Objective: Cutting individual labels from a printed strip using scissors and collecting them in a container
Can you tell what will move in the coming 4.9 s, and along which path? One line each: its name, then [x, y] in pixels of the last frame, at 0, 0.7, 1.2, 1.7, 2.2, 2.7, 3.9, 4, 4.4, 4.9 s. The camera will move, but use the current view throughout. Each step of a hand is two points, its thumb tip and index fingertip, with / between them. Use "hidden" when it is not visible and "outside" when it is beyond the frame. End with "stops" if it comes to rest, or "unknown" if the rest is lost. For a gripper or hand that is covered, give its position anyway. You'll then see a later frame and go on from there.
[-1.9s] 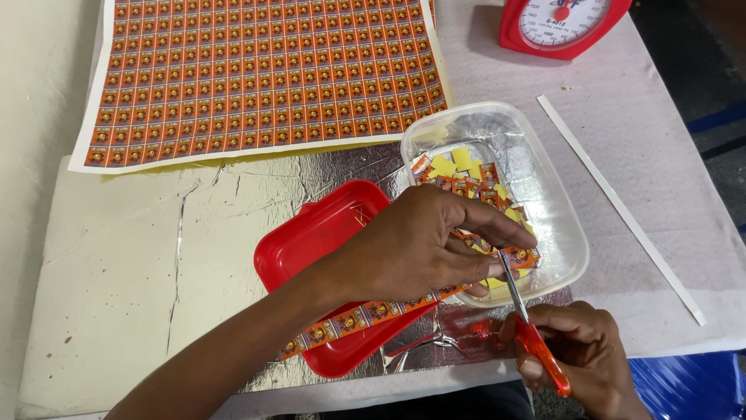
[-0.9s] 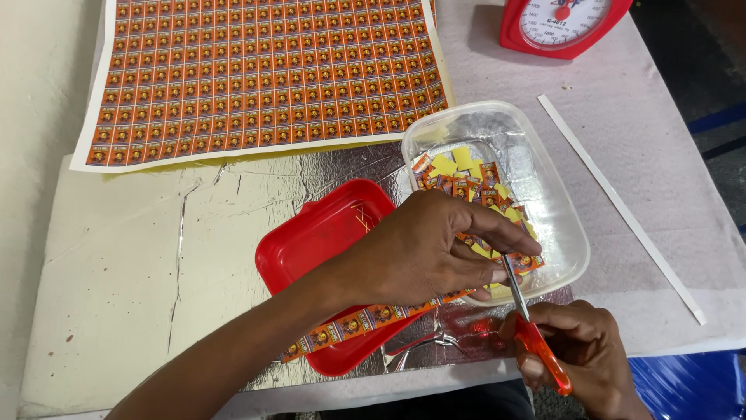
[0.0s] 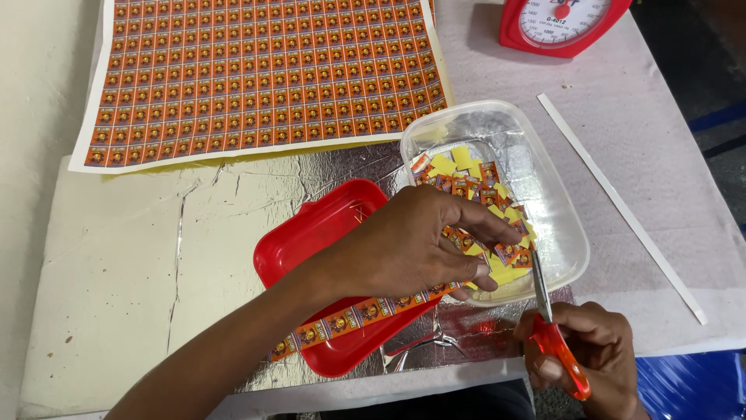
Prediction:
red-handled scissors: [548, 327] [543, 326] [520, 331] [468, 350] stops
strip of orange printed labels: [387, 306] [384, 305] [342, 307] [325, 327] [314, 328] [318, 329] [319, 333] stops
left hand: [484, 274]/[516, 246] [498, 269]/[505, 241] [430, 261]/[434, 235] [406, 290]/[421, 260] [389, 294]/[407, 242] [393, 297]/[416, 249] [399, 300]/[425, 258] [399, 301]/[425, 259] [399, 304]/[429, 258] [404, 303]/[434, 254]
right hand: [536, 362]/[521, 337] [530, 362]/[514, 333] [498, 363]/[495, 339] [458, 392]/[443, 354] [458, 387]/[443, 352] [447, 383]/[436, 357] [450, 387]/[443, 362] [452, 386]/[445, 361] [450, 387]/[444, 357] [456, 389]/[443, 361]

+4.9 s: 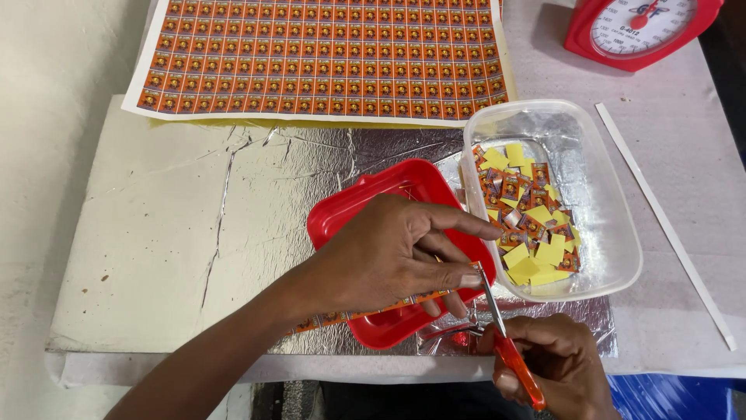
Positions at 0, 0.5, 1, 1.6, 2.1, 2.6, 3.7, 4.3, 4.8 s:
red-handled scissors: [505, 339] [503, 339] [506, 342] [494, 333] [494, 334] [506, 333] [577, 329] [571, 328] [570, 327]
strip of orange printed labels: [386, 306] [387, 309] [390, 313] [361, 286] [354, 275] [380, 267] [473, 271] [465, 277] [468, 276]
left hand: [476, 283]/[510, 239] [479, 286]/[509, 244] [484, 293]/[512, 250] [448, 263]/[433, 242] [445, 235]/[439, 229] [460, 233]/[463, 225] [552, 256]/[594, 235] stops
right hand: [495, 378]/[478, 351] [491, 376]/[480, 350] [498, 379]/[479, 349] [489, 370]/[477, 349] [485, 376]/[473, 346] [503, 375]/[474, 344] [570, 365]/[547, 330] [565, 364]/[542, 334] [562, 361]/[542, 338]

